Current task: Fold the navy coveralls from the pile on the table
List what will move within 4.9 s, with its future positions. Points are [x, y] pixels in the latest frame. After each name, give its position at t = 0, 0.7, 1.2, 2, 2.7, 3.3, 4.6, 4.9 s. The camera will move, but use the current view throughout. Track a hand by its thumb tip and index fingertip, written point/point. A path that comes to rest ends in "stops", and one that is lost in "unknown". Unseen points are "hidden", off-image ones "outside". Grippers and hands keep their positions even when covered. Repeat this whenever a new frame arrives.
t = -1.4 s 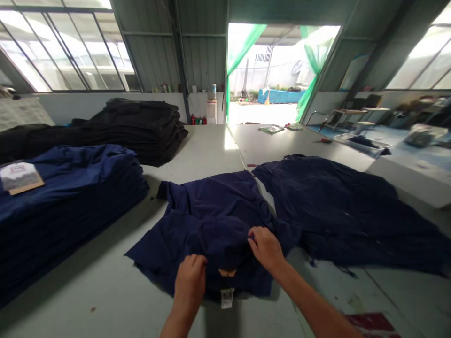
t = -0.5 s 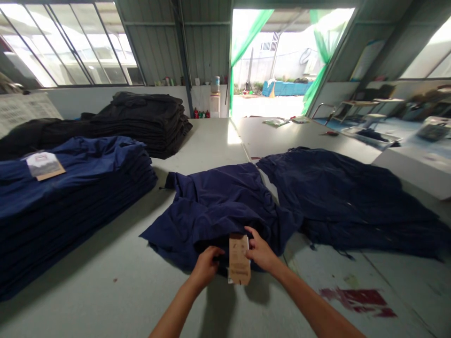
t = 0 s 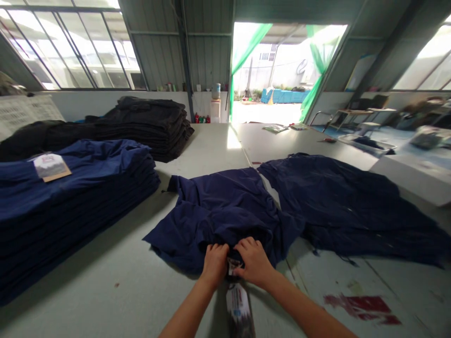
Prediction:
navy coverall with hang tag: [222, 221] [223, 221] [225, 222] [220, 236] [222, 239] [211, 230] [216, 226] [214, 224]
left hand: [224, 255]/[230, 253] [223, 251]/[228, 248] [227, 255]/[230, 247] [199, 257]/[199, 255] [182, 231]/[189, 217] unknown
right hand: [236, 267]/[235, 250] [242, 255]/[232, 246] [242, 248]/[233, 244] [250, 240]/[244, 227] [246, 227]/[241, 224] [220, 179]/[220, 181] [205, 183]/[201, 176] [214, 191]/[210, 188]

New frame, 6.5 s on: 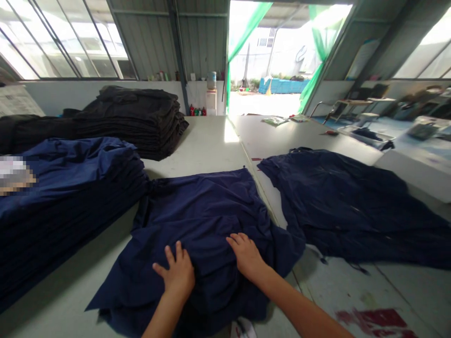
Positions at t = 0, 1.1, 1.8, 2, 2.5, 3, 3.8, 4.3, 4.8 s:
navy coverall with hang tag: [204, 249] [211, 249] [208, 250] [210, 251] [216, 259] [206, 250] [209, 251] [206, 249] [205, 250]
left hand: [193, 267]/[192, 247] [223, 255]/[219, 238] [232, 270]/[235, 241] [236, 264]/[238, 239] [219, 230]/[227, 224] [172, 249]/[160, 240] [200, 268]/[186, 249] [185, 251]/[179, 237] [191, 309]/[200, 272]
right hand: [237, 255]/[225, 240] [279, 242]/[270, 239] [274, 239]/[266, 239] [298, 215]/[287, 211] [250, 240]/[242, 213] [255, 255]/[243, 245] [230, 259]/[231, 238] [223, 242]/[223, 224] [258, 302]/[224, 269]

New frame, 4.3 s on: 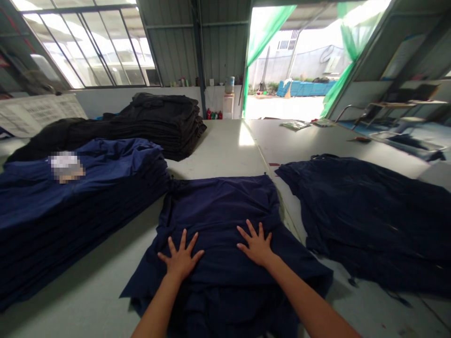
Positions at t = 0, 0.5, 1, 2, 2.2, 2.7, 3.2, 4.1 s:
navy coverall with hang tag: [222, 252] [221, 254] [221, 243] [221, 274] [218, 255] [216, 249] [210, 274] [163, 289]
left hand: [201, 251]/[196, 236] [207, 309]/[216, 274] [191, 312]/[214, 270] [188, 241]/[197, 235] [191, 225]/[196, 224] [189, 236]/[192, 219] [173, 254]/[177, 251] [120, 268]/[125, 271]
right hand: [239, 246]/[239, 229] [276, 316]/[239, 274] [285, 310]/[248, 273] [268, 223]/[256, 218] [254, 214]/[248, 209] [246, 232]/[236, 210] [240, 234]/[236, 232] [217, 223]/[209, 215]

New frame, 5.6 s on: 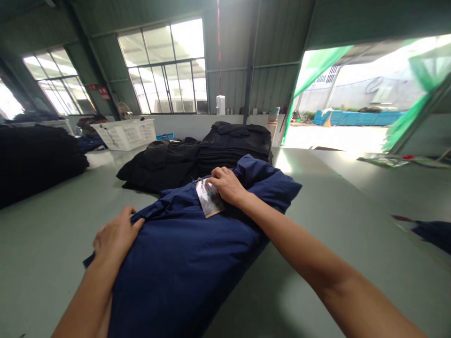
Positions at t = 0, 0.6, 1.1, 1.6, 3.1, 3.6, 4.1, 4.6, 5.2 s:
navy coverall with hang tag: [194, 239] [184, 239] [179, 236] [204, 222] hidden hidden hidden hidden hidden
navy coverall with hang tag: [437, 235] [437, 235] [437, 235] [437, 235] [437, 235] [437, 235] [437, 235] [437, 235] outside
pile of navy coveralls: [438, 238] [438, 238] [438, 238] [438, 238] [438, 238] [438, 238] [438, 238] [438, 238] outside
left hand: [141, 214]/[134, 213] [210, 250]/[207, 226] [197, 250]/[199, 231] [298, 312]/[313, 294] outside outside outside outside unknown
right hand: [215, 185]/[207, 184] [242, 192]/[242, 180] [249, 200]/[245, 193] [324, 282]/[310, 256] unknown

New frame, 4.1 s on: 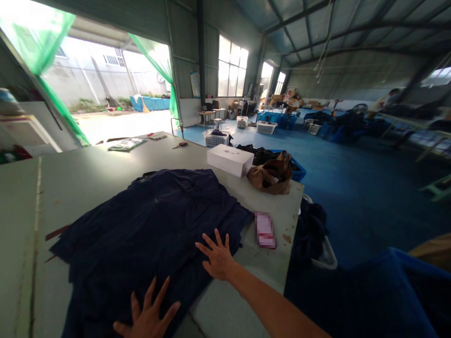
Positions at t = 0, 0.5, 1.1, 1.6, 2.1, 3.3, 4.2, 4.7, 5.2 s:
navy coverall with hang tag: [148, 239] [148, 239] [174, 208] [180, 214] [180, 216] [185, 220] [181, 224] [174, 257] [142, 303]
pile of navy coveralls: [148, 252] [148, 252] [178, 217] [184, 221] [199, 208] stops
left hand: [173, 302]/[164, 279] [181, 291]/[172, 268] [209, 243]/[203, 228] [196, 240]/[195, 226] [195, 245]/[190, 228] [193, 238]/[189, 233] [180, 230]/[165, 223] [123, 313]/[141, 296] outside/[101, 311]
right hand: [202, 266]/[196, 245] [202, 257]/[199, 240] [224, 225]/[219, 213] [224, 212]/[222, 205] [226, 200]/[231, 189] [216, 213]/[211, 202] unknown

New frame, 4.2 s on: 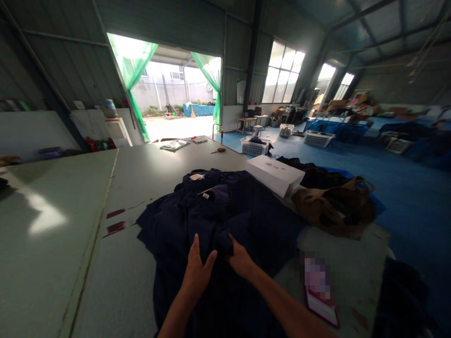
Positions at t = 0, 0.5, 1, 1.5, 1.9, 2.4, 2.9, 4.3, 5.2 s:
navy coverall with hang tag: [211, 239] [197, 279] [149, 327] outside outside outside outside [162, 316] [190, 336]
left hand: [211, 252]/[197, 237] [144, 330]/[163, 315] outside/[128, 312] outside outside outside [110, 331]/[114, 288] outside/[158, 335] outside

